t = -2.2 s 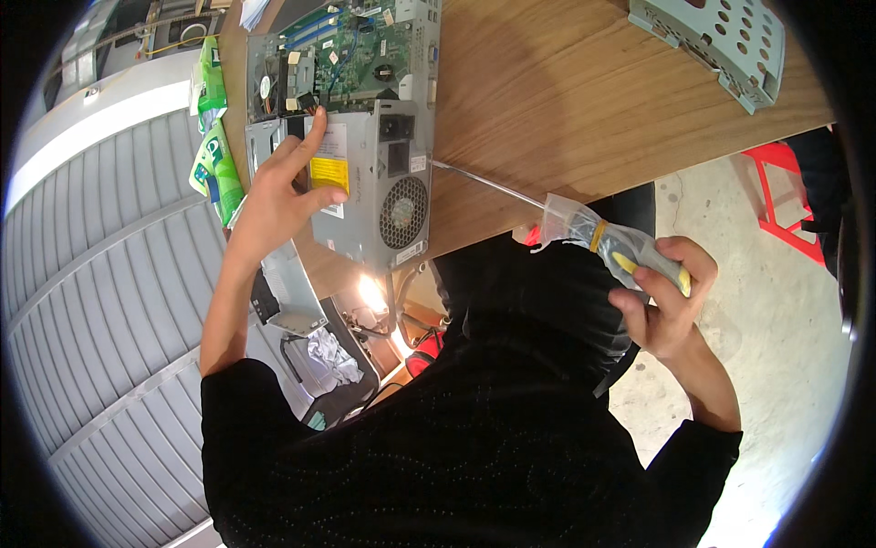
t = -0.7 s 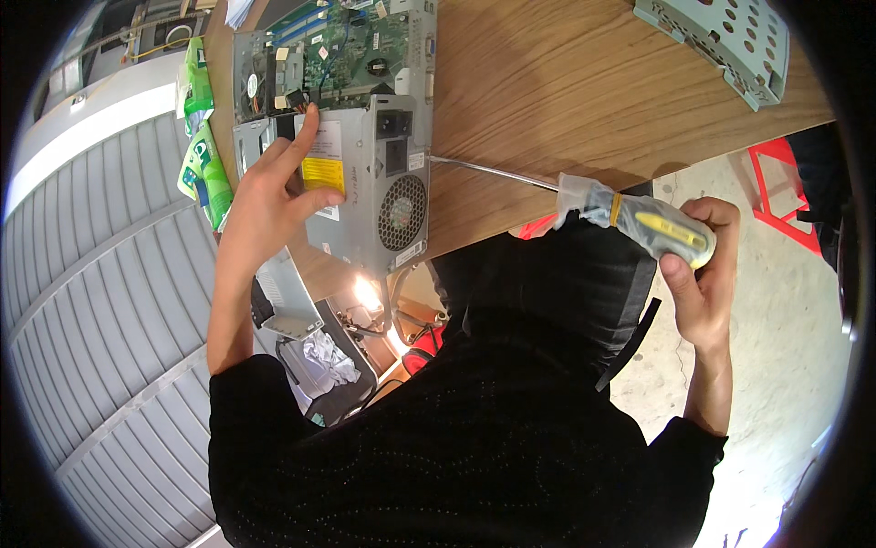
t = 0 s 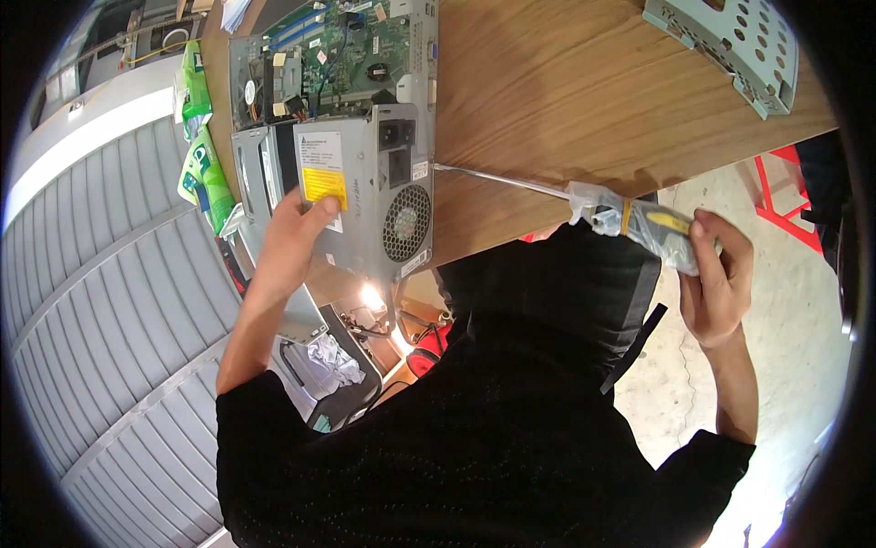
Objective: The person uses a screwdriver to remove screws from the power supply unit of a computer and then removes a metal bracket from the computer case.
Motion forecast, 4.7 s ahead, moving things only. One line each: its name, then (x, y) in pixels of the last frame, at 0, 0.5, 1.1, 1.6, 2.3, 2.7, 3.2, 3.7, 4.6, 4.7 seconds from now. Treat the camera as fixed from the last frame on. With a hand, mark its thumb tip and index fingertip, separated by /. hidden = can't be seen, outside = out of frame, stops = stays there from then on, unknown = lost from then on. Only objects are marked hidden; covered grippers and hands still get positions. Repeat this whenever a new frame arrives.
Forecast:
grey and yellow screwdriver: (605, 210) (607, 218) (604, 214) (608, 212) (614, 196) (612, 207) (614, 193) (615, 164) (607, 226) (609, 211)
right hand: (681, 250)/(692, 216) (666, 270)/(686, 228) (683, 239)/(693, 230) (713, 215)/(687, 221) (714, 242)/(713, 189) (707, 246)/(715, 189) (712, 233)/(707, 193) (702, 222)/(735, 193) (701, 289)/(697, 232) (704, 255)/(696, 215)

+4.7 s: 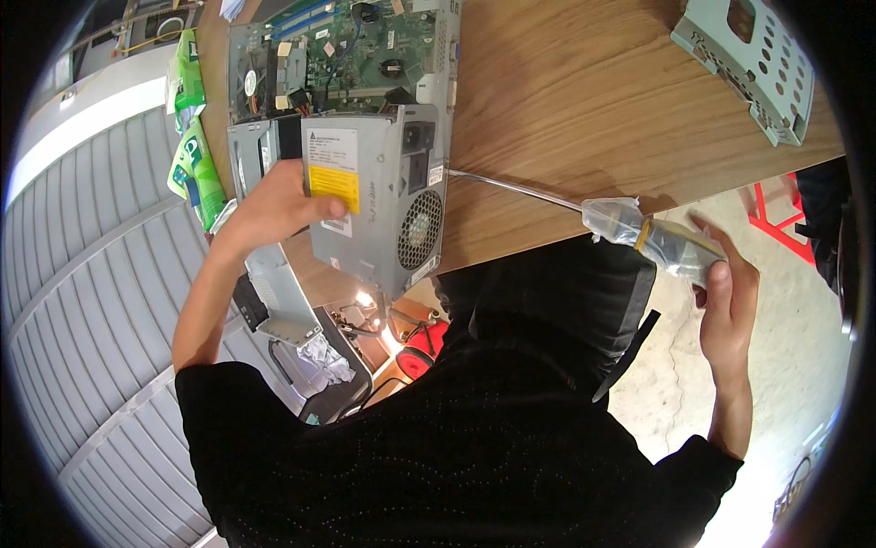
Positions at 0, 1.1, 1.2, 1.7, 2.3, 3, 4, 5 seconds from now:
grey and yellow screwdriver: (619, 223) (622, 227) (622, 230) (620, 229) (614, 228) (624, 196) (636, 179) (594, 282)
open desktop computer case: (344, 116) (344, 115) (346, 114) (344, 115) (343, 115) (325, 111) (319, 125) (326, 147)
left hand: (350, 210)/(344, 195) (349, 210)/(346, 193) (352, 208)/(345, 192) (350, 210)/(345, 191) (346, 211)/(346, 191) (361, 186)/(341, 184) (377, 164)/(366, 119) (425, 268)/(332, 198)
right hand: (711, 272)/(702, 231) (688, 275)/(700, 234) (685, 282)/(705, 240) (677, 294)/(710, 235) (672, 284)/(696, 231) (687, 239)/(702, 214) (727, 219)/(719, 234) (645, 321)/(648, 289)

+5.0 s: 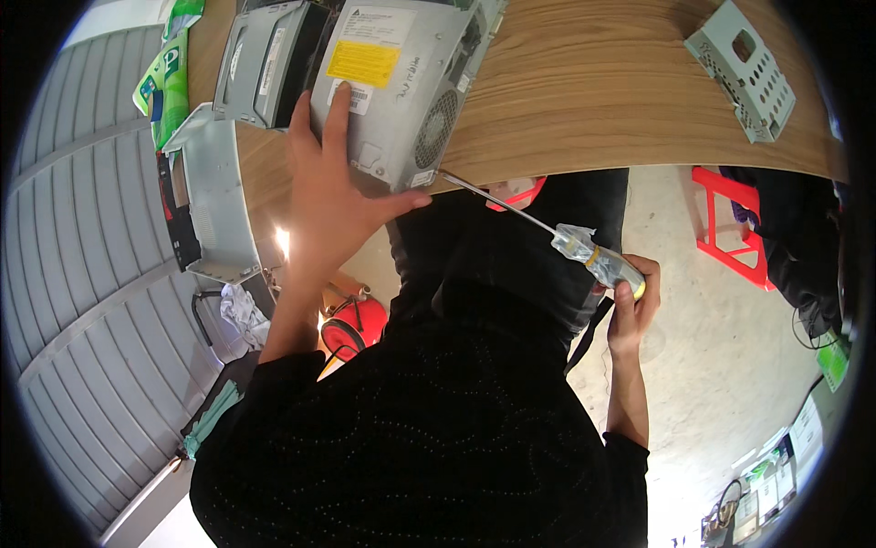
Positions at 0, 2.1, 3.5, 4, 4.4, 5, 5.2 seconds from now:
grey and yellow screwdriver: (572, 242) (589, 246) (594, 238) (619, 237) (701, 192) (777, 173) (793, 124)
open desktop computer case: (359, 34) (358, 48) (338, 39) (335, 52) (323, 47) (289, 75) (289, 75)
left hand: (415, 189)/(343, 87) (420, 179)/(352, 89) (438, 179)/(363, 86) (453, 173)/(373, 84) (429, 177)/(369, 89) (325, 249)/(317, 221) (391, 258)/(397, 235)
right hand: (624, 282)/(622, 258) (652, 295)/(653, 252) (618, 276)/(631, 248) (656, 262)/(640, 251) (743, 243)/(711, 221) (737, 183)/(741, 174) (767, 131)/(787, 123)

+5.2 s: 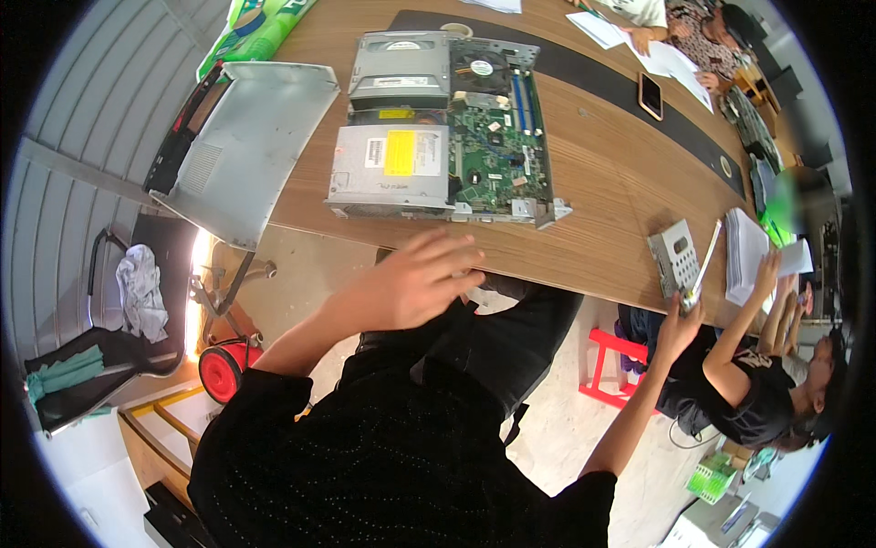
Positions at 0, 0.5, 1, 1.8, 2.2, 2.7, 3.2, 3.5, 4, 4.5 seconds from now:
grey and yellow screwdriver: (694, 290) (680, 308) (693, 303) (616, 156) (570, 150) (550, 152) (554, 156) (541, 155) (557, 156) (577, 134)
perforated metal drive bracket: (675, 258) (675, 258) (677, 256) (567, 140) (518, 148) (504, 145) (505, 144) (497, 148) (504, 158) (514, 157)
left hand: (449, 298)/(473, 282) (468, 338)/(492, 327) (524, 311)/(544, 302) (450, 307)/(467, 281) (411, 220)/(424, 193) (401, 188)/(414, 162) (405, 181)/(415, 159) (404, 181)/(415, 159) (404, 180)/(415, 154) (308, 186)/(308, 167)
right hand: (675, 294)/(689, 291) (657, 305)/(668, 300) (674, 295)/(674, 295) (599, 170)/(595, 168) (556, 165)/(551, 162) (537, 176)/(533, 167) (539, 181)/(536, 173) (531, 178)/(531, 180) (540, 179)/(538, 174) (565, 158)/(559, 151)

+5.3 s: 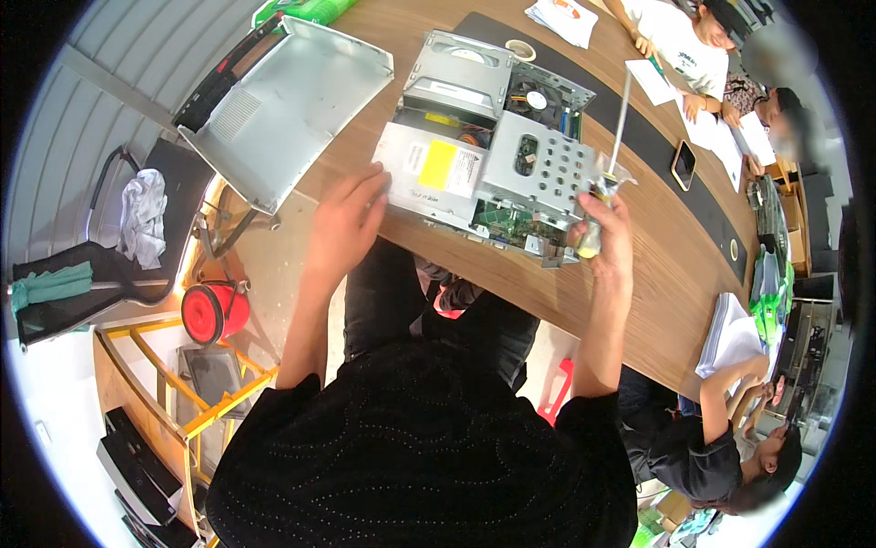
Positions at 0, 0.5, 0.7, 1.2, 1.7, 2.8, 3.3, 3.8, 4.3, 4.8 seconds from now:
grey and yellow screwdriver: (609, 175) (498, 159) (496, 159) (501, 164) (510, 193) (482, 259) (477, 266) (632, 277) (600, 244) (599, 244)
perforated metal drive bracket: (539, 167) (436, 165) (435, 166) (435, 165) (438, 169) (548, 88) (539, 90) (542, 98) (547, 90) (547, 177)
left hand: (379, 197)/(383, 172) (365, 194)/(365, 175) (366, 187)/(366, 171) (375, 184)/(373, 168) (375, 176)/(376, 172) (527, 43)/(525, 48) (522, 53)/(515, 60) (529, 55)/(527, 62) (524, 42)/(524, 48) (542, 120)/(534, 125)
right hand: (582, 193)/(581, 184) (476, 180)/(477, 179) (476, 179)/(476, 180) (479, 179)/(478, 181) (475, 216)/(478, 199) (467, 281)/(475, 268) (461, 290)/(470, 264) (610, 285)/(626, 279) (597, 264)/(608, 257) (597, 262)/(607, 256)

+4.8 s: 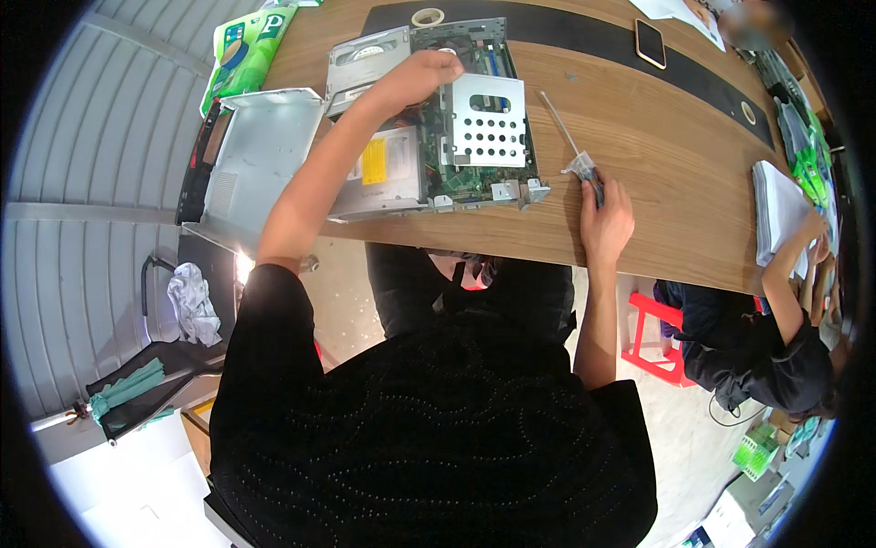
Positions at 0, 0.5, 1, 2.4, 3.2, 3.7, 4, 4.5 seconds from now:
perforated metal drive bracket: (487, 122) (481, 141) (481, 142) (491, 148) (500, 142) (491, 148) (494, 148) (479, 146)
left hand: (462, 72)/(460, 80) (441, 108)/(443, 106) (400, 97)/(404, 76) (444, 131)/(440, 120) (434, 87)/(416, 101) (429, 102)/(413, 103) (433, 106)/(419, 104) (440, 121)/(427, 114)
right hand: (590, 183)/(599, 173) (590, 185)/(599, 173) (602, 186)/(609, 175) (509, 121)/(509, 133) (521, 112)/(519, 103) (506, 121)/(517, 101) (509, 118)/(518, 99) (504, 119)/(510, 104)

